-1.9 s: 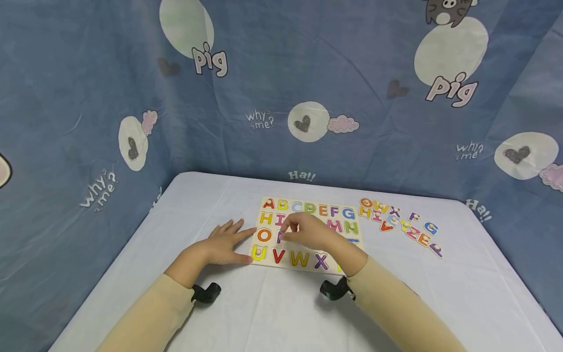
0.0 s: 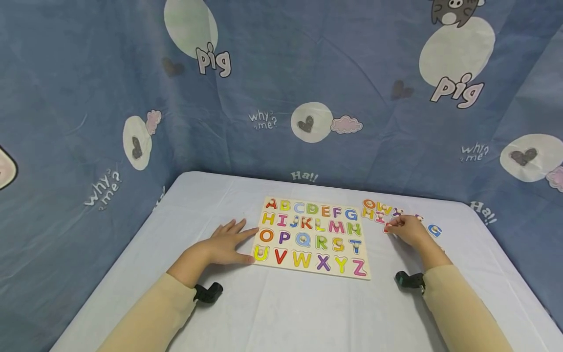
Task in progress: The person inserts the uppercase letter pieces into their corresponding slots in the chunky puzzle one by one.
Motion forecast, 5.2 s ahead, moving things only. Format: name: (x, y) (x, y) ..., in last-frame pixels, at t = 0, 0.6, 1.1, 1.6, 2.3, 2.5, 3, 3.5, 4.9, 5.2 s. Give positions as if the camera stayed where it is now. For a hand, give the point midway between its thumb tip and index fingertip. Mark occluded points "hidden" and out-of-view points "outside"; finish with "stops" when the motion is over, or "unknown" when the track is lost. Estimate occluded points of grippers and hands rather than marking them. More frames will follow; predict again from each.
red letter V piece: (388, 228) (369, 227) (313, 242) (279, 254) stops
yellow letter W piece: (384, 209) (384, 209) (384, 209) (384, 209) (384, 209) (384, 209) (384, 209) (384, 209) (381, 207) (366, 213)
right hand: (379, 228) (359, 227) (305, 241) (272, 252) (280, 242) (298, 228) (353, 201) (373, 200) (372, 208) (357, 216)

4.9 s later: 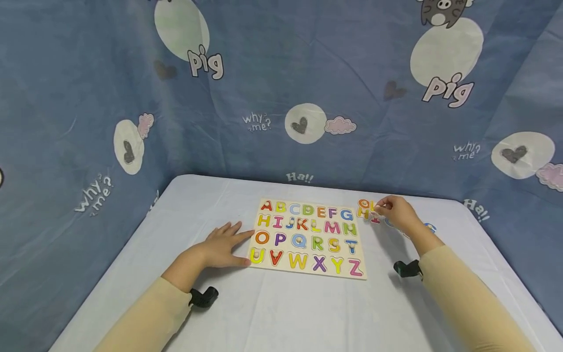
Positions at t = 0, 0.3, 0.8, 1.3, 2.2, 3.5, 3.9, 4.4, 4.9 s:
yellow letter W piece: (376, 206) (360, 213) (320, 239) (295, 257) stops
right hand: (367, 208) (352, 216) (314, 241) (289, 256) (291, 256) (383, 208) (385, 209) (383, 212) (383, 206)

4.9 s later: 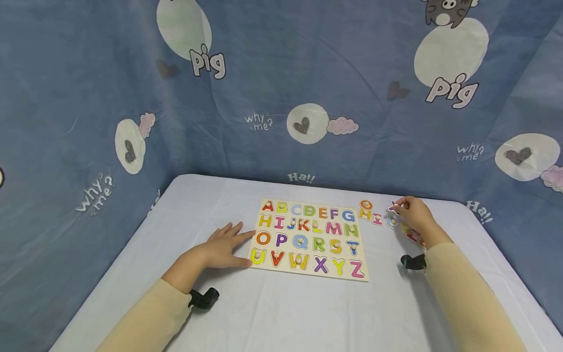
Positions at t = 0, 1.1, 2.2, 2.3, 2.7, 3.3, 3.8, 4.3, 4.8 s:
purple letter X piece: (394, 207) (338, 248) (320, 263) stops
purple letter F piece: (415, 218) (415, 218) (415, 218) (415, 218) (415, 218) (415, 218) (414, 218) (410, 217) (374, 204)
right hand: (385, 207) (331, 247) (320, 252) (328, 245) (372, 219) (403, 212) (406, 219) (403, 217) (366, 206)

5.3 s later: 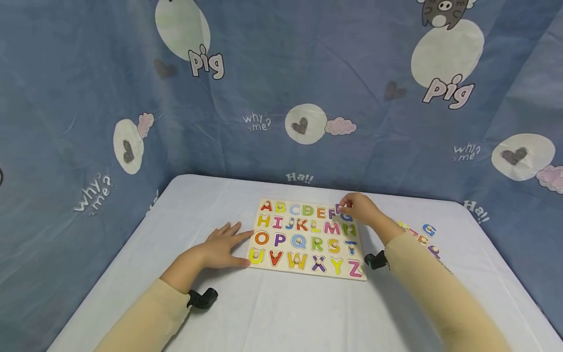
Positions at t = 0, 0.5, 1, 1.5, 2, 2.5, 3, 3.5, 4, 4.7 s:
orange letter O piece: (364, 204) (364, 204) (364, 204) (364, 204) (362, 204) (363, 205) (346, 206) (304, 219) (270, 234) (261, 237)
right hand: (331, 209) (323, 212) (330, 206) (354, 202) (354, 205) (355, 204) (336, 207) (295, 219) (262, 234) (254, 237)

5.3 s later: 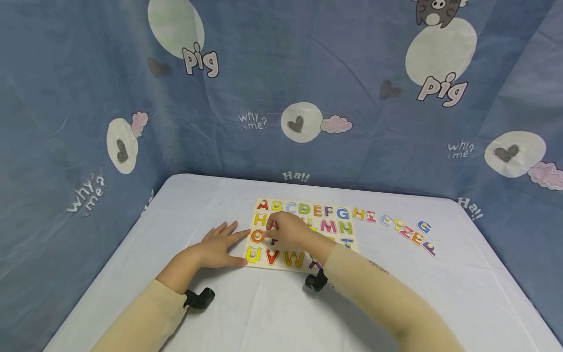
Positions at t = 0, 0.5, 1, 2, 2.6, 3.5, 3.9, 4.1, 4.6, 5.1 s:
yellow letter H piece: (358, 213) (358, 213) (358, 213) (357, 213) (331, 205) (260, 218) stops
right hand: (259, 233) (300, 220) (341, 212) (350, 211) (323, 204) (256, 218) (252, 218) (252, 219) (255, 217) (287, 208)

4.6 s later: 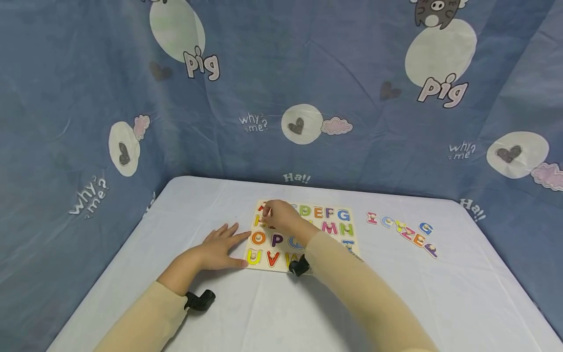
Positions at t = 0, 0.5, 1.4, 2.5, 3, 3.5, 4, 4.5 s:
pink letter I piece: (371, 218) (371, 218) (371, 218) (354, 211) (310, 209) (278, 218) (275, 223) (275, 222)
right hand: (256, 219) (287, 210) (363, 213) (345, 211) (301, 208) (270, 217) (266, 222) (278, 214)

